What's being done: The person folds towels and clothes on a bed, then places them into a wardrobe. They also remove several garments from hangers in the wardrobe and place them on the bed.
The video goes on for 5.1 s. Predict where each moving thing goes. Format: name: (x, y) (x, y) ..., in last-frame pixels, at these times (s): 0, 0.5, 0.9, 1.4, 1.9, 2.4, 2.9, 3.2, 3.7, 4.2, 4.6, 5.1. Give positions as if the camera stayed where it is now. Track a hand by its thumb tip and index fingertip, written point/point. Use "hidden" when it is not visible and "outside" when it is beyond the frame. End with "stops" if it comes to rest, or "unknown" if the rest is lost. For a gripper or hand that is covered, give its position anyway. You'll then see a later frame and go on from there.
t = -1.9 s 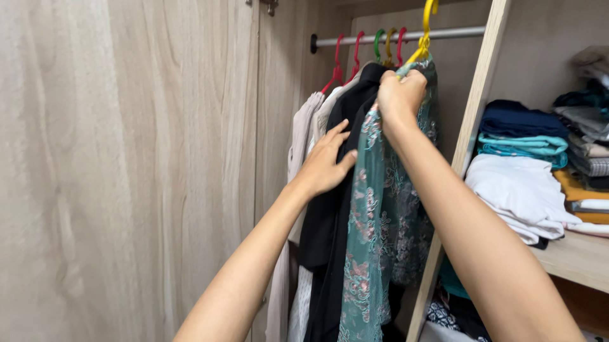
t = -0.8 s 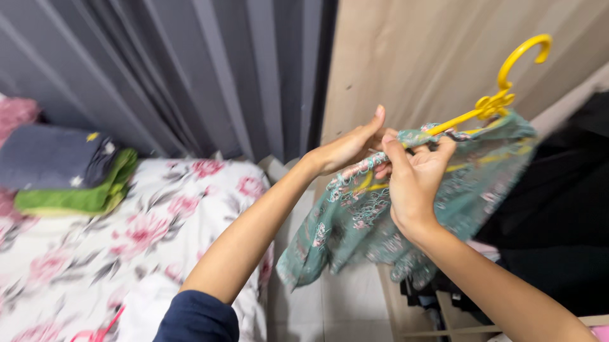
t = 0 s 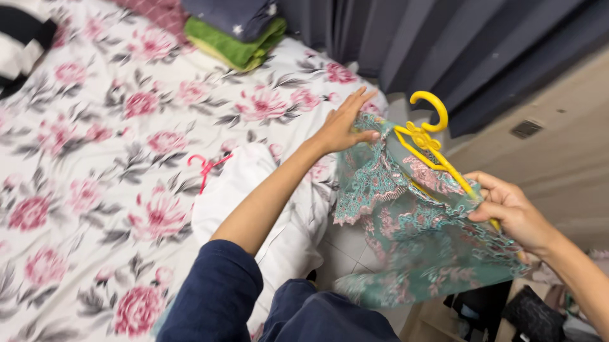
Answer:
green lace blouse on yellow hanger: (423, 228) (397, 208) (301, 220) (262, 215) (177, 203) stops
left hand: (377, 138)/(371, 96) (308, 234)/(302, 238) (239, 243)/(242, 247) (173, 207)/(159, 207) (246, 134)/(249, 128) (519, 129)/(524, 130) outside unknown
right hand: (467, 213)/(454, 187) (437, 181)/(419, 171) (317, 158)/(322, 154) (222, 143)/(212, 131) (309, 121)/(301, 118) outside unknown

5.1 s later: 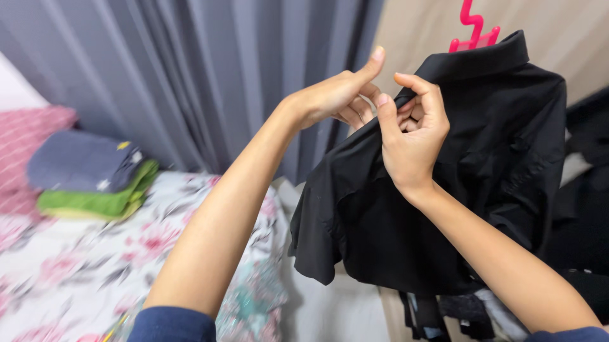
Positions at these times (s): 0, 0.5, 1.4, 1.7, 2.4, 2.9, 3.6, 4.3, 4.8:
black shirt on pink hanger: (442, 181) (276, 277) (257, 253) (207, 321) outside outside stops
left hand: (376, 49)/(379, 114) (202, 182)/(180, 138) (122, 324)/(151, 321) outside outside outside (241, 191)/(248, 180) outside outside
right hand: (381, 96)/(396, 79) (256, 200)/(260, 164) (221, 187)/(208, 195) (168, 241)/(170, 245) (109, 313)/(102, 307) (127, 289)/(122, 290) (318, 155)/(308, 148) outside outside

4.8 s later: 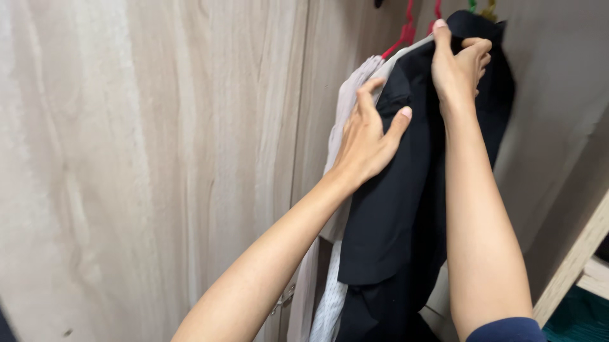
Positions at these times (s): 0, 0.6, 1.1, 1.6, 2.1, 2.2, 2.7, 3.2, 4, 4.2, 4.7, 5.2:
black shirt on mustard hanger: (404, 190) (429, 170) (381, 238) outside outside outside outside outside outside hidden hidden outside
left hand: (407, 110)/(377, 76) (415, 120)/(409, 70) (317, 119)/(346, 138) (292, 246)/(301, 193) (239, 319)/(246, 245) (233, 325)/(251, 255) outside outside unknown
right hand: (438, 29)/(465, 46) (461, 20)/outside (389, 88)/(429, 44) (294, 299)/(319, 249) outside outside outside outside unknown

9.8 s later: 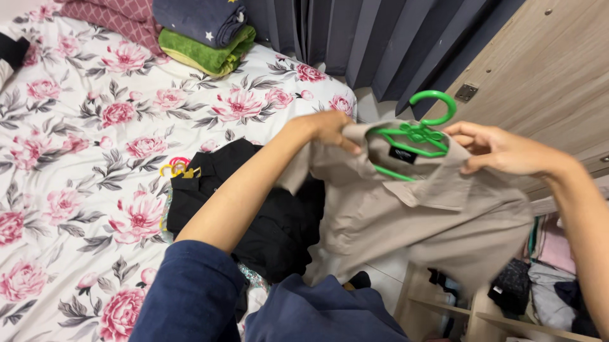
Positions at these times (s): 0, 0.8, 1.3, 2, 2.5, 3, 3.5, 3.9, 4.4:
beige shirt on green hanger: (414, 214) (248, 221) (220, 203) (231, 148) stops
left hand: (357, 156)/(354, 140) (225, 196)/(231, 194) (165, 202)/(152, 196) (360, 114)/(365, 106) outside outside unknown
right hand: (465, 171)/(436, 138) (268, 131)/(268, 136) (216, 153)/(209, 142) (424, 99)/(417, 84) outside unknown

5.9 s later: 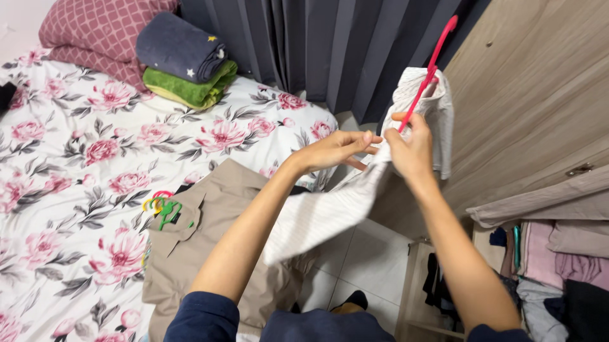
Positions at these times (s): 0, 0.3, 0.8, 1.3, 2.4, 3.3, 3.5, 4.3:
white patterned shirt on red hanger: (357, 195) (390, 215) (372, 229) (280, 252) (228, 242) (228, 242) hidden hidden
left hand: (367, 136)/(381, 139) (344, 151)/(332, 108) (331, 249)/(327, 235) (232, 276)/(234, 259) (206, 226)/(200, 220) (556, 137)/(564, 130) outside outside
right hand: (391, 131)/(397, 119) (422, 165)/(410, 157) (432, 171)/(425, 175) (284, 169)/(282, 175) (260, 193)/(256, 191) outside outside unknown

